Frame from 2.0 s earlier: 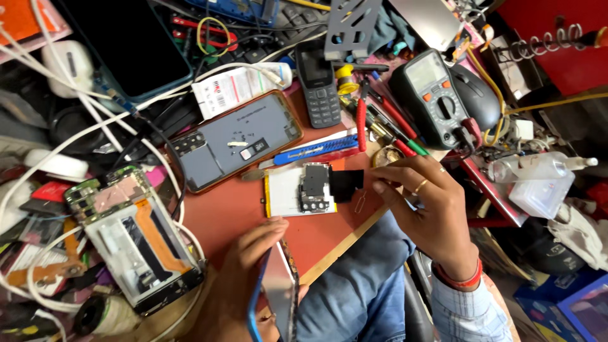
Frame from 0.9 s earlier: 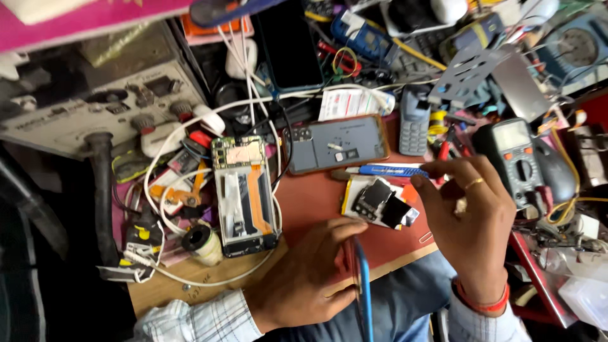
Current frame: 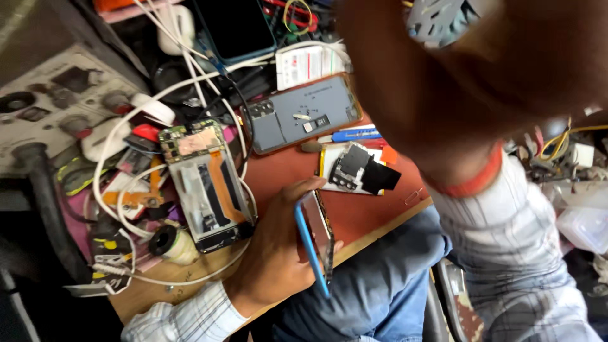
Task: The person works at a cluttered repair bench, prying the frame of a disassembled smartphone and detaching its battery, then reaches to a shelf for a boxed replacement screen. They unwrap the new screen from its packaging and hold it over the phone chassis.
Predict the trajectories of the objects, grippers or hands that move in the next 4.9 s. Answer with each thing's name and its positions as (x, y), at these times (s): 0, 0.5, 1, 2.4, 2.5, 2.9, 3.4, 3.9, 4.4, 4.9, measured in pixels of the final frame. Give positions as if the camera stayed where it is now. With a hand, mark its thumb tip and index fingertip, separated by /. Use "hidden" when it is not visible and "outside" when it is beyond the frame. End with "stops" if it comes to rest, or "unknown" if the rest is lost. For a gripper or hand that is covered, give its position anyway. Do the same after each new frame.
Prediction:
blue phone frame with silver panel: (315, 242) (318, 261) (320, 261) (312, 255) (310, 257) (304, 257) (299, 250) stops
left hand: (339, 248)/(319, 193) (336, 256)/(333, 202) (335, 256)/(330, 189) (336, 249)/(332, 190) (334, 249)/(330, 191) (340, 247)/(330, 190) (331, 249)/(325, 194) (326, 248)/(325, 192) (324, 246)/(325, 194) (331, 251)/(327, 194)
right hand: (417, 27)/(440, 47) (368, 230)/(389, 236) (366, 243)/(355, 224) (352, 250)/(343, 226) (351, 252)/(342, 227) (344, 249)/(343, 227) (347, 249)/(341, 228) (351, 249)/(342, 229) (348, 246)/(341, 229) (343, 242)/(344, 222)

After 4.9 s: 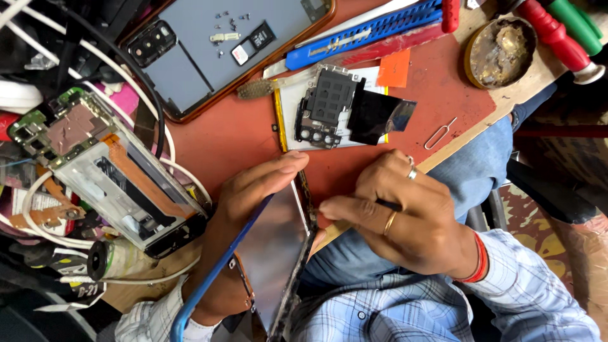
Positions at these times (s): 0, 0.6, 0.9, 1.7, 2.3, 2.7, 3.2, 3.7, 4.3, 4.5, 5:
blue phone frame with silver panel: (260, 262) (261, 263) (261, 263) (263, 262) (265, 260) (264, 261) (259, 263) (274, 268) (292, 276) (294, 276) (299, 279)
left hand: (315, 240)/(287, 174) (321, 238)/(285, 173) (319, 236)/(286, 172) (322, 235)/(285, 172) (322, 234)/(285, 171) (321, 235)/(284, 172) (320, 237)/(283, 173) (309, 230)/(290, 182) (318, 245)/(301, 187) stops
right hand: (335, 219)/(327, 201) (337, 206)/(327, 186) (338, 206)/(327, 188) (331, 201)/(326, 186) (333, 202)/(326, 186) (332, 204)/(324, 187) (334, 212)/(320, 192) (336, 210)/(329, 192) (332, 205)/(328, 191) stops

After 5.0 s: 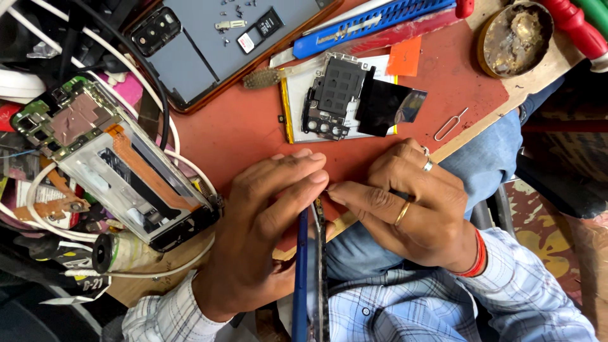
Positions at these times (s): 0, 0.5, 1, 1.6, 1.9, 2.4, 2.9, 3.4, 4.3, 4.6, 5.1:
blue phone frame with silver panel: (311, 272) (310, 272) (308, 273) (305, 273) (304, 274) (301, 274) (301, 274) (303, 275) (296, 272) (296, 272) (281, 267)
thin metal needle: (329, 190) (327, 189) (326, 188) (326, 188) (324, 190) (323, 189) (323, 189) (323, 188) (325, 198) (324, 198) (322, 177)
left hand: (328, 234)/(317, 177) (323, 237)/(315, 178) (326, 233)/(314, 179) (330, 234)/(315, 173) (328, 232)/(313, 179) (326, 233)/(311, 175) (328, 238)/(311, 176) (328, 236)/(312, 178) (324, 235)/(310, 177) (324, 236)/(310, 176) (323, 224)/(302, 178)
right hand: (343, 197)/(340, 183) (342, 197)/(338, 183) (341, 195)/(334, 182) (341, 192)/(337, 180) (338, 195)/(334, 183) (336, 195)/(335, 183) (338, 195)/(335, 183) (336, 195)/(333, 181) (340, 206)/(333, 192) (335, 206)/(333, 192) (335, 188)/(334, 170)

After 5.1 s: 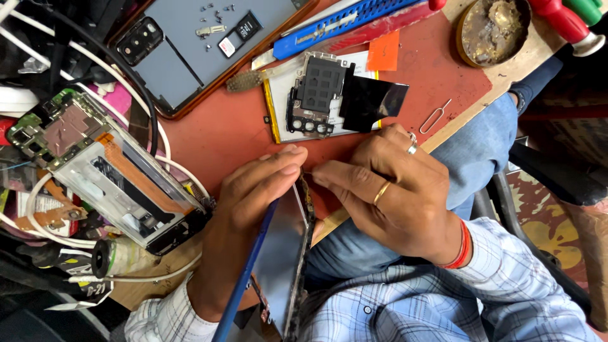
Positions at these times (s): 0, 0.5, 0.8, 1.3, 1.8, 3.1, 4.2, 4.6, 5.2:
blue phone frame with silver panel: (271, 262) (268, 262) (258, 262) (251, 265) (236, 257) (238, 248) (248, 279) (248, 292) (266, 298)
thin metal needle: (312, 173) (310, 171) (310, 172) (310, 169) (314, 182) (321, 178) (324, 208) (321, 209) (311, 242)
left hand: (314, 219)/(287, 173) (311, 219)/(285, 172) (314, 226)/(284, 174) (316, 224)/(283, 172) (315, 225)/(278, 162) (319, 231)/(278, 170) (315, 229)/(288, 187) (312, 246)/(289, 198) (304, 237)/(295, 219)
right hand: (326, 183)/(321, 165) (320, 179)/(318, 160) (325, 181)/(320, 163) (326, 182)/(321, 161) (329, 189)/(326, 172) (349, 178)/(336, 171) (355, 210)/(335, 208) (354, 214)/(329, 210) (336, 248)/(321, 237)

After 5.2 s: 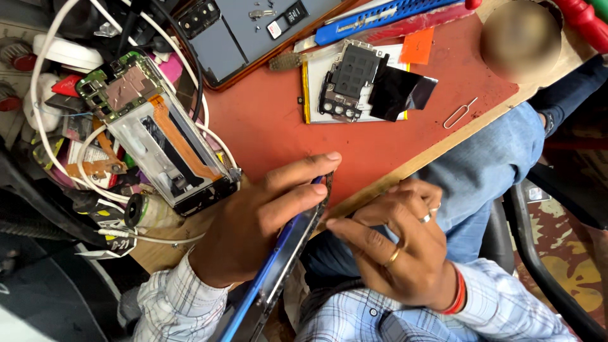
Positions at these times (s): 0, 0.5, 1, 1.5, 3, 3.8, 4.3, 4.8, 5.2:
blue phone frame with silver panel: (278, 261) (294, 272) (291, 276) (293, 291) (181, 249) (222, 186) (238, 185) (252, 247) (268, 260)
red and white toothbrush: (371, 35) (371, 35) (371, 35) (371, 35) (371, 35) (354, 33) outside (408, 209) (357, 228)
thin metal needle: (325, 222) (317, 242) (323, 233) hidden hidden hidden hidden (388, 156) (388, 156)
left hand: (319, 214)/(315, 188) (325, 220)/(324, 210) (327, 217)/(325, 207) (337, 221)/(328, 212) (300, 241)/(252, 160) (231, 224)/(308, 152) (291, 207)/(303, 194) (311, 260)/(279, 187) (311, 248)/(279, 181)
right hand: (348, 234)/(336, 217) (339, 249)/(328, 235) (343, 253)/(330, 237) (324, 290)/(316, 276) (414, 180)/(394, 149) (421, 12)/(422, 11) outside (418, 227)/(397, 196) (385, 265)/(353, 225)

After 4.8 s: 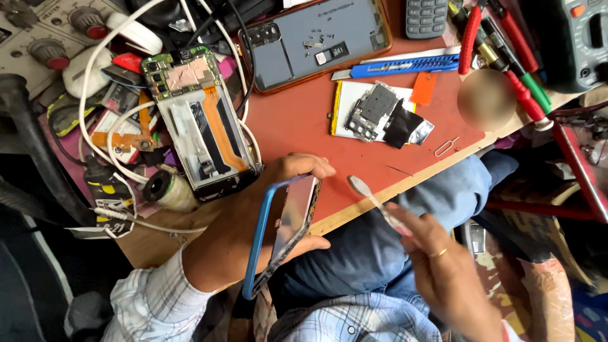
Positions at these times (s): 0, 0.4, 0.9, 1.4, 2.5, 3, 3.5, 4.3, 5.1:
blue phone frame with silver panel: (283, 231) (293, 247) (289, 251) (287, 253) (281, 255) (290, 261) (277, 300) (263, 325) (264, 258)
red and white toothbrush: (399, 224) (349, 243) (349, 256) (351, 263) (382, 259) (404, 268) (408, 260) (374, 278) (427, 256)
left hand: (329, 252)/(323, 177) (328, 242)/(315, 176) (322, 236)/(313, 171) (327, 239)/(311, 177) (322, 242)/(311, 191) (322, 248)/(317, 211) (317, 282)/(313, 270) (326, 297)/(330, 281) (328, 289)/(328, 209)
right hand: (404, 242)/(393, 212) (369, 280)/(348, 238) (376, 291)/(345, 243) (378, 292)/(349, 250) (400, 295)/(372, 260) (416, 295)/(397, 264) (416, 260)/(417, 246) (394, 271)/(395, 265) (427, 256)/(440, 254)

